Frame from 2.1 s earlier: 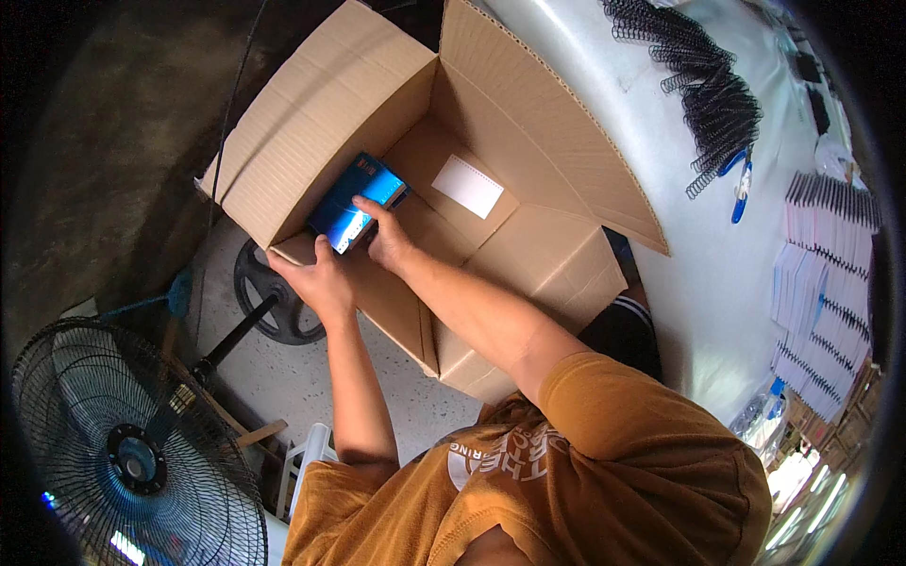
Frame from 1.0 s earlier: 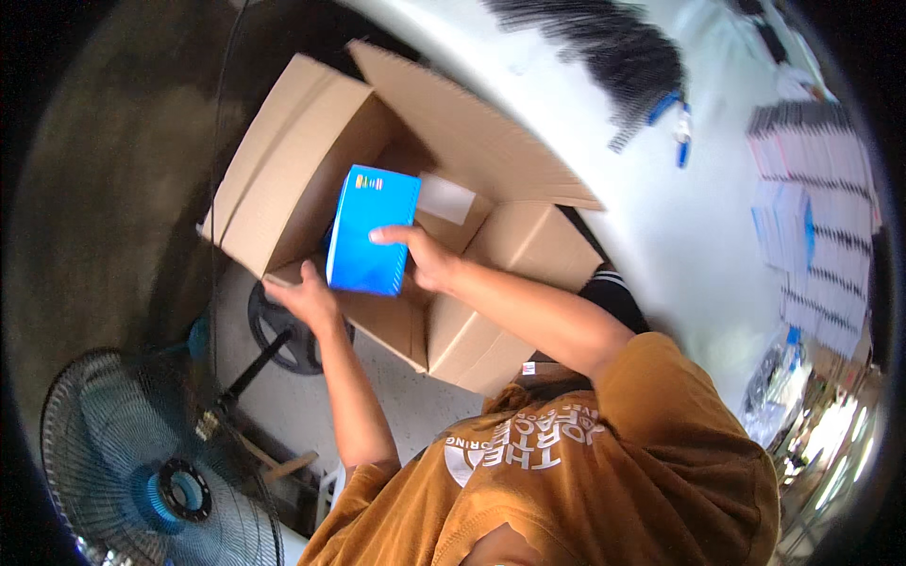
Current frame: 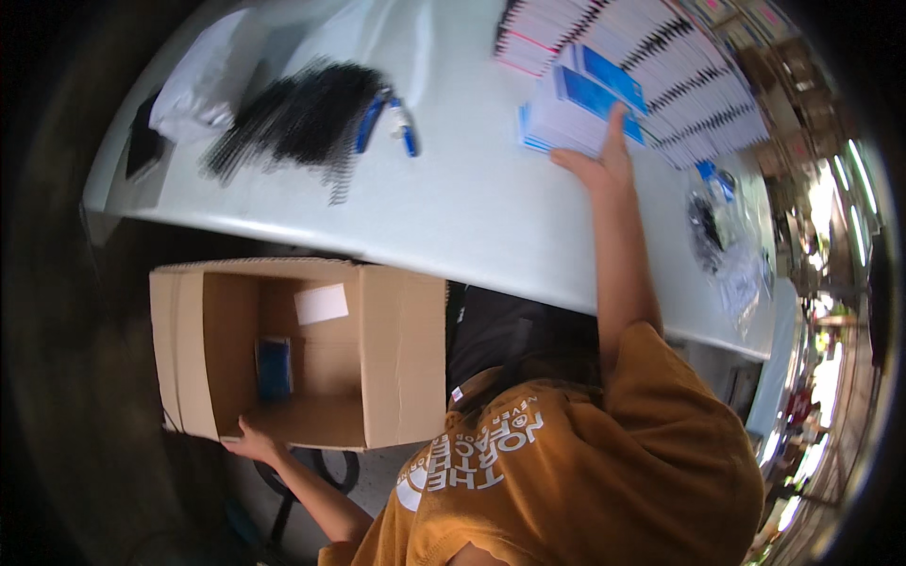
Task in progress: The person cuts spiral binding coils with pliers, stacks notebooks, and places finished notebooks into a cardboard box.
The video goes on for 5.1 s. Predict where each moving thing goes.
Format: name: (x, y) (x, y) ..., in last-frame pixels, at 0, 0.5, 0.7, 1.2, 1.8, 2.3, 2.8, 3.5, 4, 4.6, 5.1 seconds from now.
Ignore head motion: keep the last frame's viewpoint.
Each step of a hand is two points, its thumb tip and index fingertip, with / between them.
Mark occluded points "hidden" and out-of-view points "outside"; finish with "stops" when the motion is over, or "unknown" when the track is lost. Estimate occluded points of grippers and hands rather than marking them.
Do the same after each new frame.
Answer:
small stack of blue notebooks: (273, 369) (273, 369) (273, 369) (258, 363) (254, 375) (626, 238) (630, 194) stops
white punched paper sheet: (321, 303) (321, 303) (321, 303) (321, 303) (321, 303) (321, 303) (321, 303) (321, 303) (307, 303) (268, 3) (277, 39)
left hand: (240, 412)/(220, 427) (281, 341)/(316, 342) (268, 367)/(281, 354) (255, 370)/(260, 358) (240, 418)/(235, 364) (615, 229)/(590, 229) (606, 215)/(560, 197) (321, 325)/(292, 329) (321, 310)/(301, 313) outside (414, 337)/(358, 335)
right hand: (607, 99)/(592, 116) (457, 224)/(471, 173) (452, 230)/(458, 180) (449, 238)/(452, 183) (699, 498)/(673, 504) (637, 341)/(675, 288) (610, 232)/(662, 205) (623, 219)/(671, 201) (618, 219)/(666, 199) (614, 219)/(664, 200) (609, 232)/(666, 202)

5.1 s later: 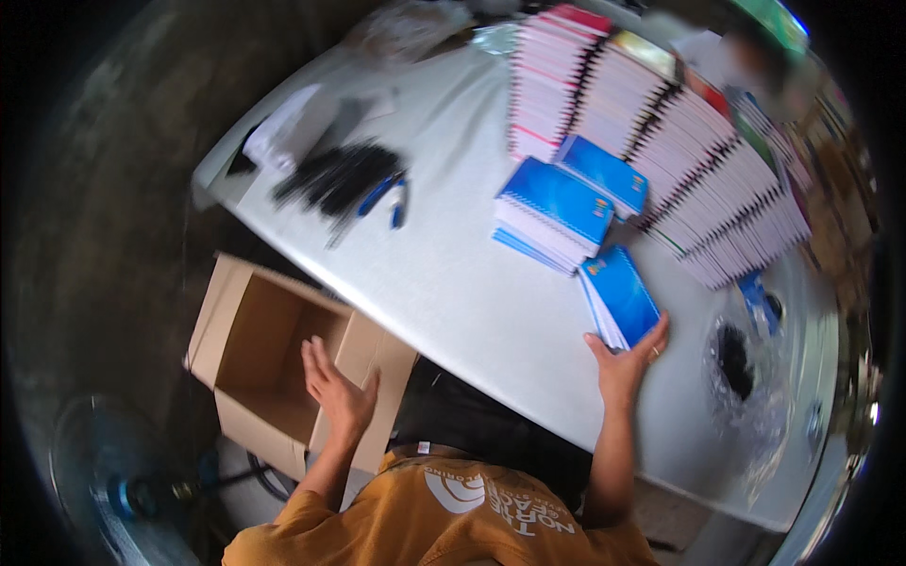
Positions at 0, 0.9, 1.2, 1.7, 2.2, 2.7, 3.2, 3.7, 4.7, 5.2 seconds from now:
open cardboard box: (294, 361) (212, 355) (481, 520) hidden (810, 474) (811, 494) (810, 464) (806, 473) (799, 482) (799, 482)
left hand: (370, 372)/(315, 340) (217, 406)/(195, 356) (506, 377)/(548, 297) (782, 520)/(820, 491) (637, 366)/(659, 365) (559, 388)/(580, 383) (492, 370)/(504, 355) (498, 372)/(506, 359) (506, 355)/(516, 337) (600, 335)/(623, 320)
right hand: (592, 338)/(666, 314) (614, 365)/(688, 348) unknown

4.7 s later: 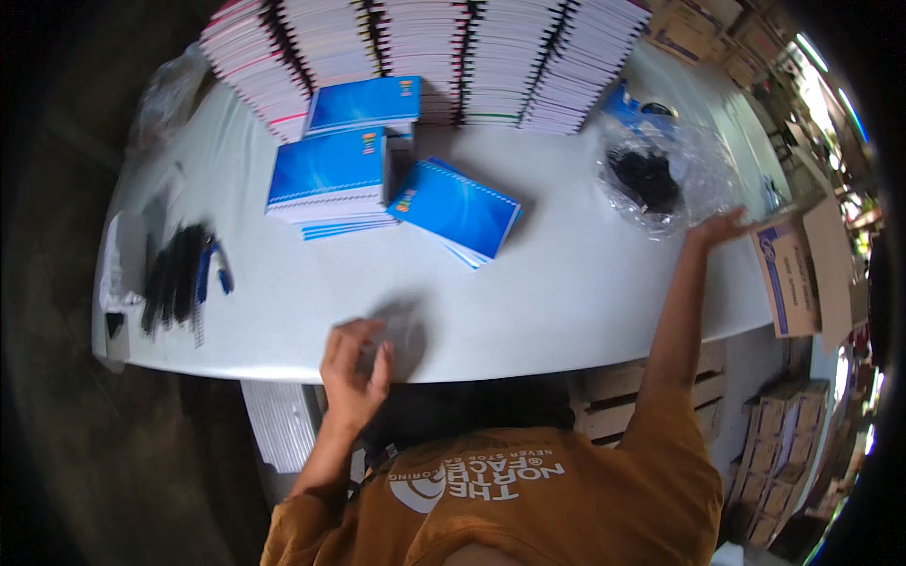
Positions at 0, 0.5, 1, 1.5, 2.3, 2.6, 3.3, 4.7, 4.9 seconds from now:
pile of black spiral coils: (176, 276) (176, 276) (197, 251) (208, 266) (278, 237) (274, 235) (268, 244) stops
blue-handled pliers: (214, 266) (214, 266) (214, 266) (214, 266) (322, 248) (329, 252) stops
blue pocket notebook: hidden (487, 209) (462, 295) (484, 320) (477, 318) (490, 314) (475, 323) (484, 326) (477, 337)
black spiral coil: hidden hidden hidden hidden hidden hidden hidden (402, 305) (394, 266)
left hand: (401, 338)/(396, 317) (486, 267)/(502, 238) (210, 234)/(196, 229) (431, 321)/(448, 286) (290, 240)/(274, 226) (282, 231)/(269, 225) (437, 345)/(428, 304) (416, 313)/(413, 297) (418, 322)/(418, 295)
right hand: (779, 224)/(797, 248) (555, 284)/(526, 272) (503, 318)/(492, 295) (514, 332)/(512, 319) (486, 329)/(479, 312) (500, 327)/(494, 307) (486, 332)/(473, 311) (494, 334)/(482, 310) (488, 341)/(474, 320)

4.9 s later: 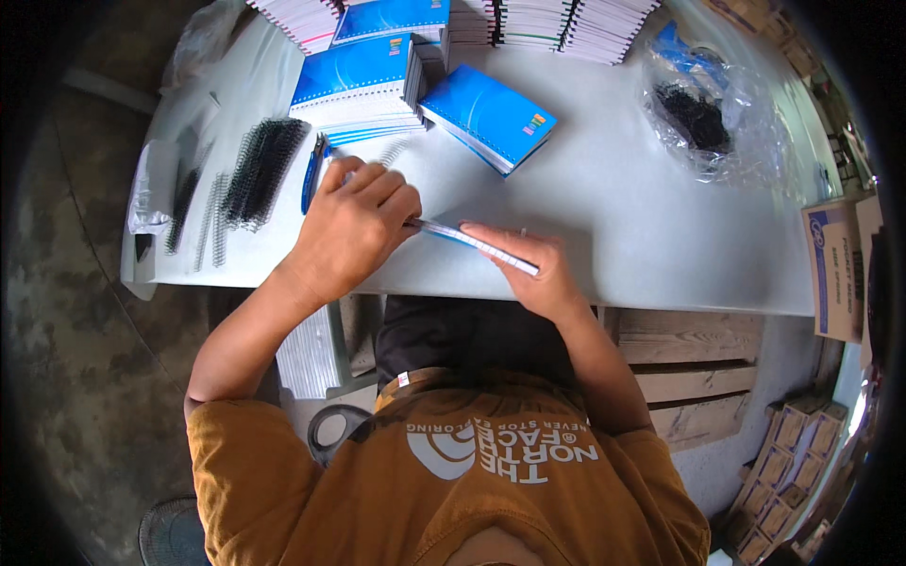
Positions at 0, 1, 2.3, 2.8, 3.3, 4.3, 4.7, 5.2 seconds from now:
blue pocket notebook: (474, 243) (416, 286) (432, 232) (544, 257) (625, 207) stops
blue pocket notebook: hidden hidden hidden hidden (505, 181) (489, 222) (483, 226) (462, 249)
black spiral coil: (382, 167) (343, 267) (394, 217) (532, 251) (596, 201) stops
black spiral coil: hidden hidden hidden hidden hidden (390, 217) (362, 240) (361, 198)
left hand: (410, 229)/(408, 196) (408, 308)/(303, 229) (470, 262)/(482, 235) (547, 263)/(564, 221) (470, 183)/(482, 170) (398, 208)/(394, 221) (395, 182)/(394, 212) (443, 266)/(404, 182)
right hand: (488, 251)/(469, 223) (442, 292)/(414, 270) (445, 258)/(479, 165) (551, 267)/(555, 200) (514, 270)/(524, 220) (502, 238)/(491, 208) (500, 243)/(485, 212) (488, 259)/(469, 225)

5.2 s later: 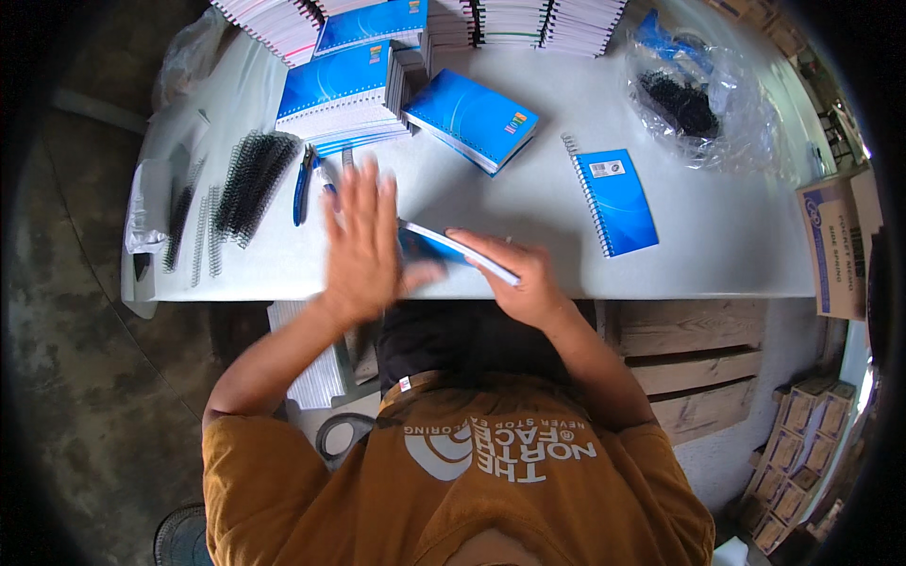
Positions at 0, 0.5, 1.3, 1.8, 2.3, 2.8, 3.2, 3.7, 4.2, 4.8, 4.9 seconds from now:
blue pocket notebook: (456, 250) (438, 280) (428, 268) (433, 234) (496, 220) (624, 203) (604, 173) stops
blue pocket notebook: hidden hidden hidden hidden hidden hidden hidden (469, 98) (488, 112) (460, 227) (449, 235)
black spiral coil: (354, 205) (350, 251) (394, 255) (396, 223) (497, 195) (652, 190) (625, 154) stops
left hand: (437, 268)/(394, 187) (430, 318)/(343, 246) (463, 355)/(456, 284) (466, 267)/(477, 240) (505, 222)/(490, 163) (597, 231)/(616, 199) (543, 188)/(575, 156) (466, 161)/(485, 124) (492, 149)/(494, 134) (404, 247)/(400, 172) (407, 246)/(412, 195)
right hand: (481, 259)/(460, 227) (453, 293)/(421, 267) (432, 288)/(439, 208) (449, 262)/(471, 171) (521, 245)/(557, 176) (606, 264)/(664, 241) (621, 235)/(642, 207) (525, 236)/(572, 171) (529, 241)/(551, 178) (488, 240)/(483, 217) (471, 252)/(471, 220)

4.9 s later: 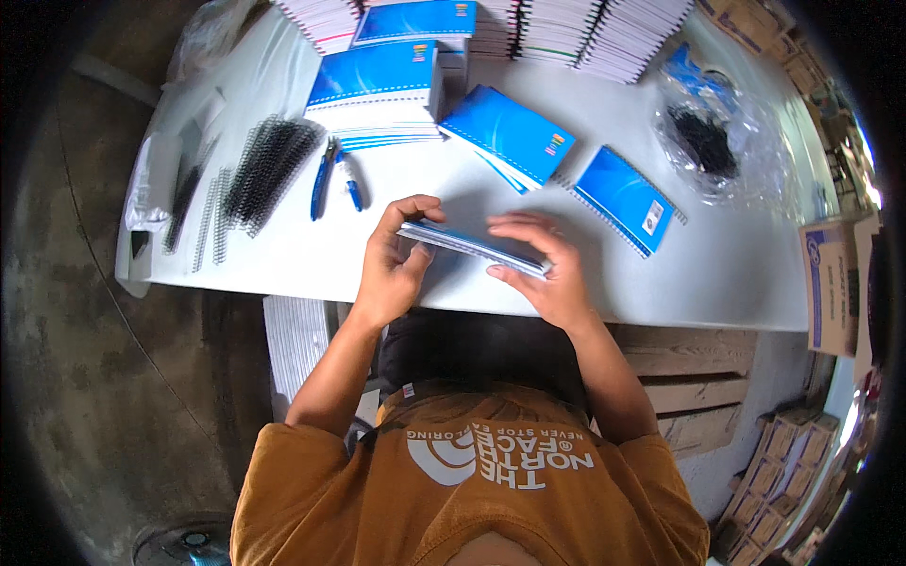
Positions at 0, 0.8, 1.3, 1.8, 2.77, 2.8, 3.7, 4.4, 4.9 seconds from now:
blue pocket notebook: (474, 246) (492, 227) (493, 232) (490, 231) (450, 291) (447, 294) (439, 292) (463, 245) (466, 245)
black spiral coil: hidden hidden hidden (356, 247) (340, 242) (343, 260) (377, 260) (424, 234) (437, 235)
left hand: (429, 253)/(439, 202) (323, 161)/(325, 171) (436, 233)/(432, 200) (417, 192)/(413, 200) (425, 325)/(356, 251) (423, 316)/(348, 240) (475, 342)/(437, 259) (492, 278)/(513, 243) (490, 269)/(500, 244)
right hand: (495, 266)/(498, 233) (510, 242)/(498, 213) (506, 242)/(494, 213) (505, 246)/(490, 216) (466, 294)/(443, 274) (465, 295)/(440, 277) (448, 301)/(446, 242) (474, 266)/(509, 182) (472, 260)/(508, 180)

